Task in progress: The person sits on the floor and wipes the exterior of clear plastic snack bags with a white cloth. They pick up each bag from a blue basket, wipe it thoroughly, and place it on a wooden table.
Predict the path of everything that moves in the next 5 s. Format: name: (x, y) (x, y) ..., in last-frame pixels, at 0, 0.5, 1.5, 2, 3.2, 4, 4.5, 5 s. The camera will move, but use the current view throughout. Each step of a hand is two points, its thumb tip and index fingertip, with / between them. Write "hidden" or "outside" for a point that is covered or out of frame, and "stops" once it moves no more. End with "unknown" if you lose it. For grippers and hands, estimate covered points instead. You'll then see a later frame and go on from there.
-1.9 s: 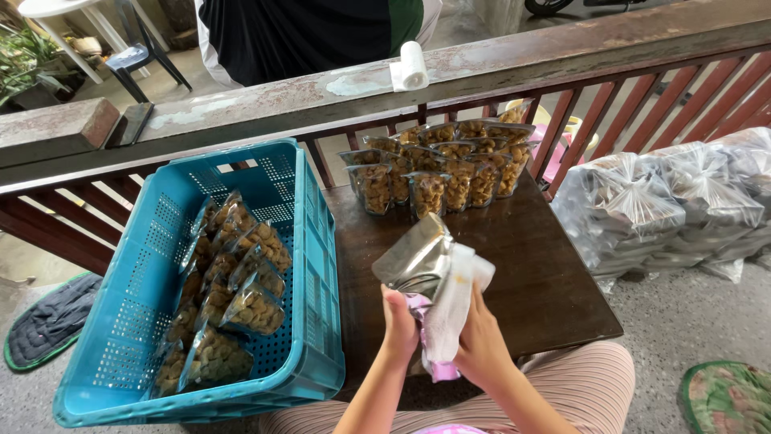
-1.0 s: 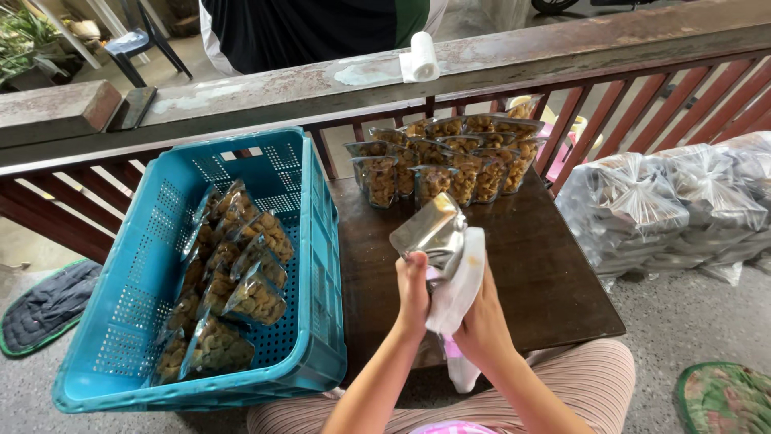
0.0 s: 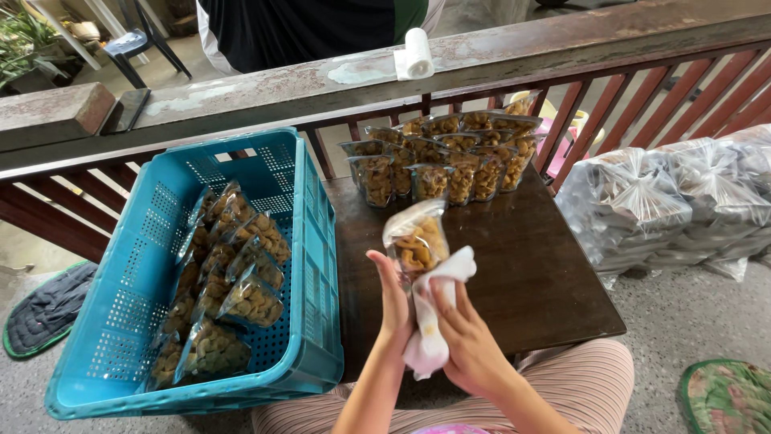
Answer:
white cloth: (434, 307) (430, 319) (428, 280) (430, 296) (354, 268) (436, 250) (497, 300) (489, 320)
clear snack bag with foil back: (418, 251) (409, 247) (399, 194) stops
clear snack bag with foil back: (265, 237) (265, 237) (265, 237) (265, 237) (244, 248) (252, 205) (428, 337) (436, 370)
left hand: (368, 253)/(422, 234) (384, 224)/(388, 218) (408, 184)/(370, 178) (425, 238)/(427, 230) (217, 260)/(207, 239) (212, 194)/(201, 189) (402, 277)/(409, 255) (430, 281)/(425, 286)
right hand: (441, 346)/(422, 295) (429, 309)/(439, 267) (418, 217)/(428, 200) (431, 269)/(427, 251) (332, 281)/(332, 275) (408, 252)/(407, 231) (481, 302)/(477, 278) (468, 324)/(466, 301)

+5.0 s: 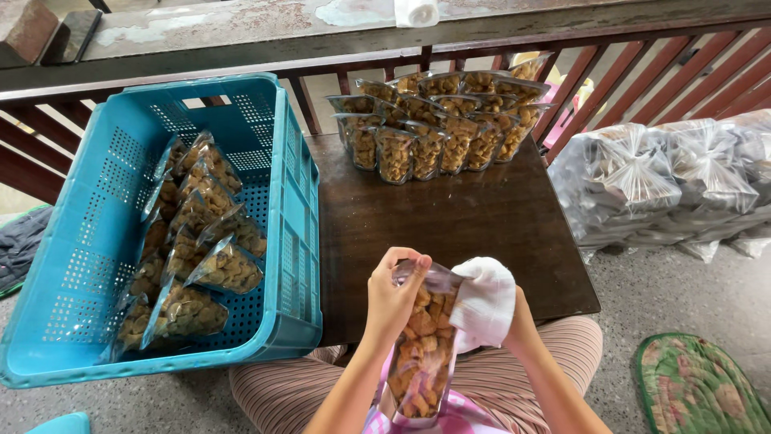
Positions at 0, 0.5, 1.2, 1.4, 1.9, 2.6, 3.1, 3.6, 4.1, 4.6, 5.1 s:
white cloth: (484, 301) (478, 295) (456, 296) (440, 306) (450, 303) (478, 297) (465, 328) (455, 301) (494, 259) (454, 275) (409, 245)
clear snack bag with foil back: (423, 344) (425, 352) (423, 351) (428, 362) (421, 359) (428, 348) (426, 360) (427, 346) (439, 303) (434, 246) (428, 281)
left hand: (429, 260)/(422, 262) (443, 271)/(440, 271) (432, 286)/(433, 270) (421, 284)/(437, 275) (412, 284)/(431, 275) (415, 280)/(413, 285) (428, 296)/(437, 284) (441, 286)/(450, 269) (413, 233)/(417, 237) (432, 256)/(410, 225) (377, 277)/(417, 246)
right hand: (462, 304)/(463, 279) (466, 322)/(471, 295) (460, 315)/(457, 274) (450, 288)/(438, 273) (453, 302)/(452, 280) (487, 287)/(475, 269) (463, 310)/(450, 289) (467, 284)/(463, 265) (496, 269)/(479, 256) (449, 290)/(449, 260) (409, 260)/(416, 203)

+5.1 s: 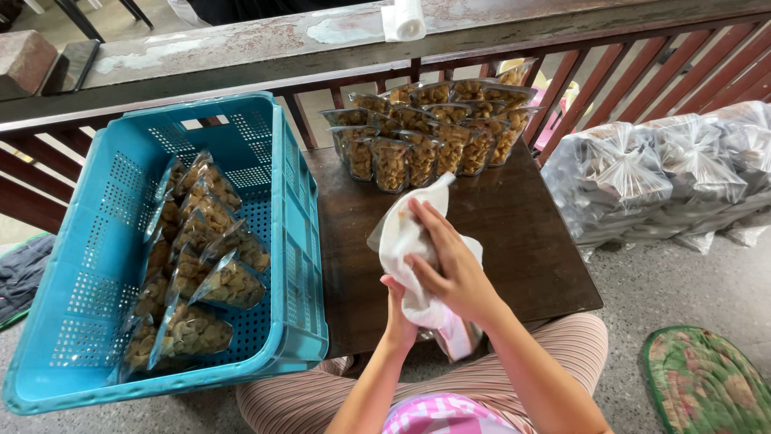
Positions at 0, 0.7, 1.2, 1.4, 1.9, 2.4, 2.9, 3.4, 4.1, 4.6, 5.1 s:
white cloth: (412, 247) (421, 262) (402, 277) (411, 269) (407, 295) (417, 301) (417, 293) (448, 305) (410, 242) (426, 267) (401, 237)
clear snack bag with foil back: (431, 283) (403, 279) (402, 276) (405, 278) (402, 258) (380, 246) (371, 245) (418, 232) (388, 205) (385, 197) (357, 159)
left hand: (382, 281)/(419, 250) (372, 279)/(410, 247) (394, 276)/(415, 252) (380, 288)/(424, 260) (375, 277)/(424, 258) (357, 267)/(399, 245) (347, 264)/(371, 246) (370, 231)/(362, 224) (370, 212)/(384, 201) (373, 180)/(374, 178) (363, 162)/(337, 153)
right hand: (413, 261)/(418, 206) (428, 269)/(426, 215) (416, 288)/(413, 241) (418, 281)/(401, 255) (413, 302)/(422, 267) (400, 303)/(425, 260) (400, 302)/(424, 252) (454, 290)/(460, 269) (392, 250)/(419, 203) (400, 215)/(398, 200) (372, 182)/(372, 159)

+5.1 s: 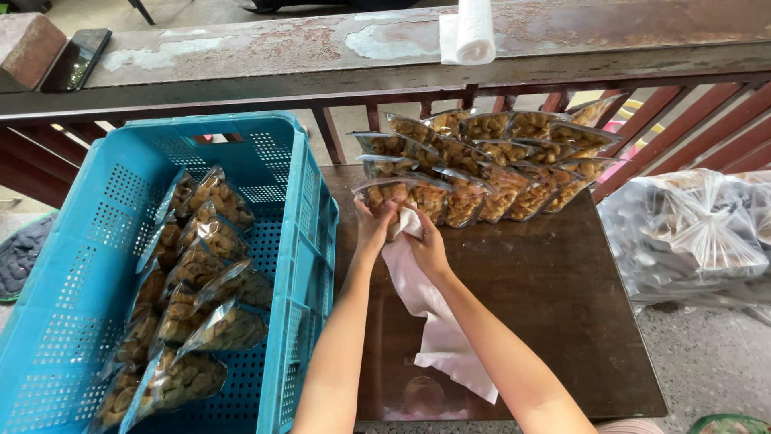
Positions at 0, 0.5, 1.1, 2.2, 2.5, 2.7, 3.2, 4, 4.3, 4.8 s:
white cloth: (431, 307) (435, 328) (411, 410) (358, 374) (491, 413) outside outside outside outside outside
clear snack bag with foil back: (388, 203) (399, 225) stops
clear snack bag with foil back: (242, 286) (242, 286) (242, 286) (117, 233) (360, 403) outside outside outside outside outside
left hand: (395, 208)/(366, 190) (391, 224)/(344, 206) (358, 393)/(363, 371) (45, 259)/(18, 270) (285, 378)/(275, 368) (457, 424)/(445, 432) outside outside outside outside
right hand: (403, 235)/(407, 207) (428, 274)/(431, 265) (450, 396)/(427, 354) (374, 333)/(344, 317) (484, 384)/(471, 353) outside/(521, 414) outside outside outside outside

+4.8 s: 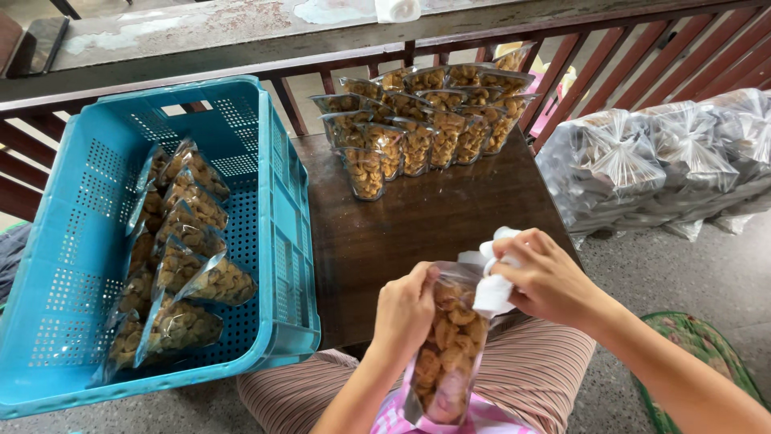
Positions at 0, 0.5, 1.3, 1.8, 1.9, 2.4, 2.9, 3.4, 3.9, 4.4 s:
white cloth: (494, 277) (459, 274) (490, 273) (433, 252) (424, 255) (417, 242) (421, 255) (422, 285) (437, 296) (442, 209)
clear snack bag with foil back: (447, 344) (436, 335) (442, 293) (401, 257) (399, 257) (397, 258) (380, 239) (379, 235) (421, 227) (444, 254)
left hand: (432, 272)/(435, 273) (436, 268)/(440, 255) (409, 216)/(409, 215) (364, 241)/(400, 227) (364, 240)/(409, 232) (370, 264)/(402, 230) (360, 252)/(398, 233) (338, 267)/(399, 239) (373, 207)/(368, 199) (422, 238)/(441, 202)
right hand: (503, 293)/(492, 273) (471, 277)/(455, 253) (480, 280)/(464, 251) (441, 303)/(421, 289) (425, 309)/(400, 292) (401, 263)/(395, 223) (403, 285)/(436, 233) (404, 312)/(443, 249) (453, 309)/(472, 267) (422, 238)/(452, 179)

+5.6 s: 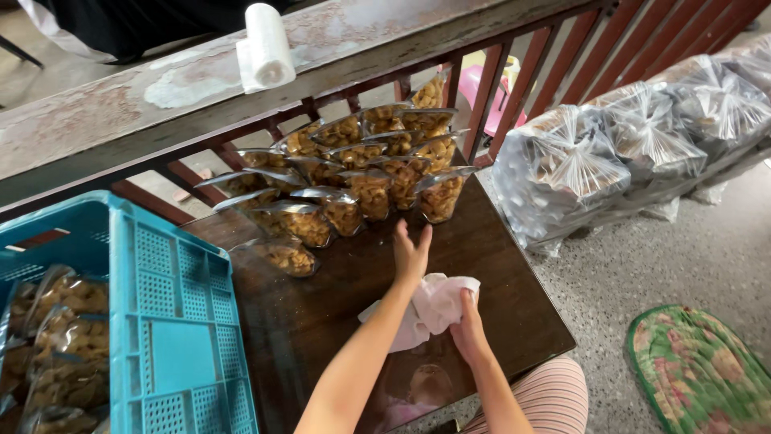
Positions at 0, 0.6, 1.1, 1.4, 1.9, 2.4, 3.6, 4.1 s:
white cloth: (428, 307) outside outside outside outside outside outside outside
left hand: (430, 226)/(402, 215) (188, 428)/(181, 412) outside outside outside outside outside outside
right hand: (468, 290)/(457, 280) (332, 391)/(324, 396) outside outside outside outside outside outside

